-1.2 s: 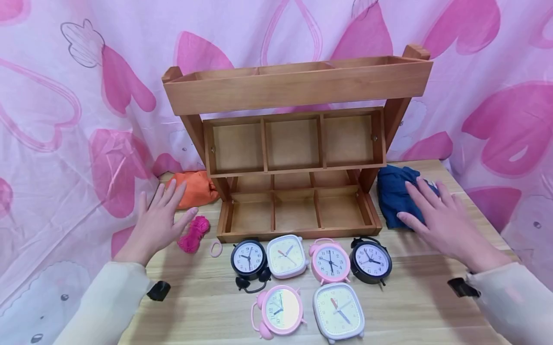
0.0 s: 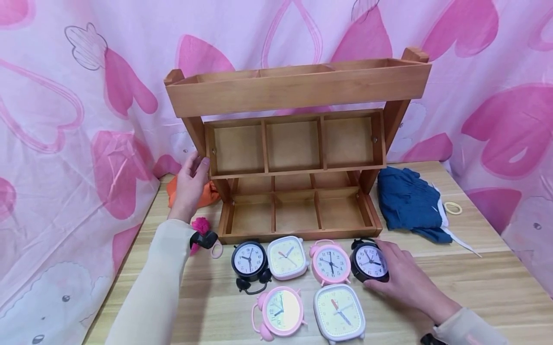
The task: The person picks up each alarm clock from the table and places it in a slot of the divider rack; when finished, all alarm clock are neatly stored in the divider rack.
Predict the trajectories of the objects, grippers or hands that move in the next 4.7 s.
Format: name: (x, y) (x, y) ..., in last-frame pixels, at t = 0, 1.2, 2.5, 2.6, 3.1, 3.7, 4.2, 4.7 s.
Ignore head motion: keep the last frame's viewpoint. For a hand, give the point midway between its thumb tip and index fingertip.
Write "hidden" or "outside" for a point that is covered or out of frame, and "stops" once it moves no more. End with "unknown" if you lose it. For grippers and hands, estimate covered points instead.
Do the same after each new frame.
small black round alarm clock: (370, 262) (352, 207) (340, 211) stops
white square alarm clock: (339, 312) (339, 312) (339, 312) (339, 312) (339, 312) (339, 313) (336, 318) (327, 238)
right hand: (371, 263) (356, 208) (346, 211) (345, 213) (339, 287) (337, 313) (334, 313) (333, 242)

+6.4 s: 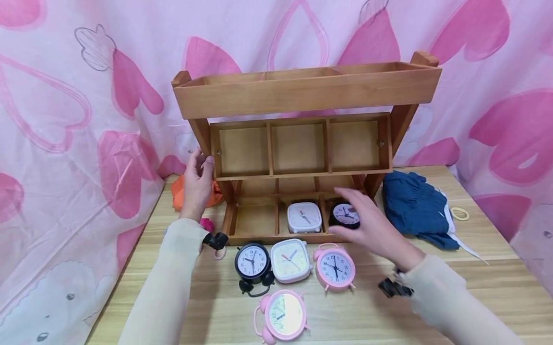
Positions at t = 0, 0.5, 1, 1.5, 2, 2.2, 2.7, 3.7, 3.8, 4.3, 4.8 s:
small pink round alarm clock: (335, 268) (335, 268) (335, 268) (340, 270) (321, 234) (299, 228) (261, 215) (253, 220) stops
right hand: (333, 211) (346, 260) (337, 270) (338, 272) (320, 238) (297, 230) (259, 218) (260, 215) (263, 212) (288, 222) (298, 255)

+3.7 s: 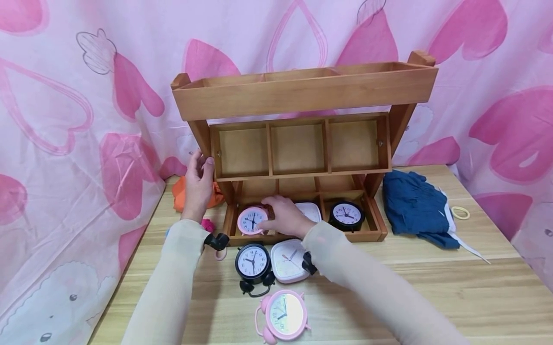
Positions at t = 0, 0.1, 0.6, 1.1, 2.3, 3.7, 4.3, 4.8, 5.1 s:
pale pink-white square alarm clock: (289, 261) (289, 261) (289, 261) (289, 261) (294, 262) (358, 146) (362, 148) stops
right hand: (260, 215) (263, 212) (288, 222) (298, 255) (301, 262) (367, 146) (356, 172) (310, 252) (292, 296)

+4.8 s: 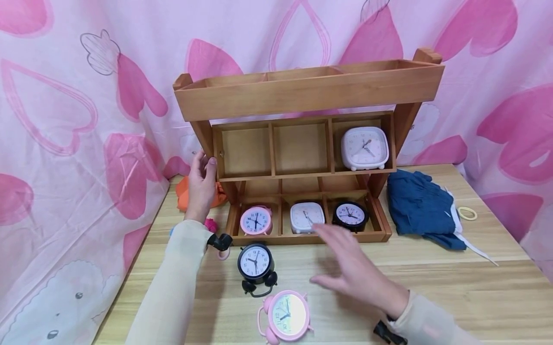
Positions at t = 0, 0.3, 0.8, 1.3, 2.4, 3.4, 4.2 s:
pink twin-bell alarm clock: (288, 315) (288, 315) (287, 316) (290, 303) (304, 153) stops
right hand: (313, 253) (295, 296) (285, 318) (287, 303) (304, 155) (303, 153) (305, 157)

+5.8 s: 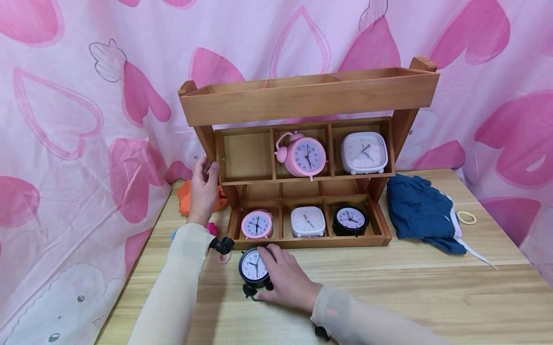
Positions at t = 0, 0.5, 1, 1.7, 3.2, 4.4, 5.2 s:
black twin-bell alarm clock: (256, 267) (256, 267) (260, 265) (248, 170) (243, 156) stops
right hand: (258, 272) (258, 268) (262, 264) (251, 170) (244, 156) (240, 165) (248, 163)

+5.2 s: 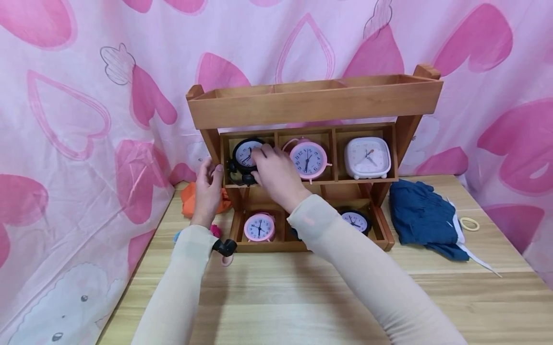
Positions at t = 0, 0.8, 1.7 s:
black twin-bell alarm clock: (249, 157) (250, 158) (249, 169)

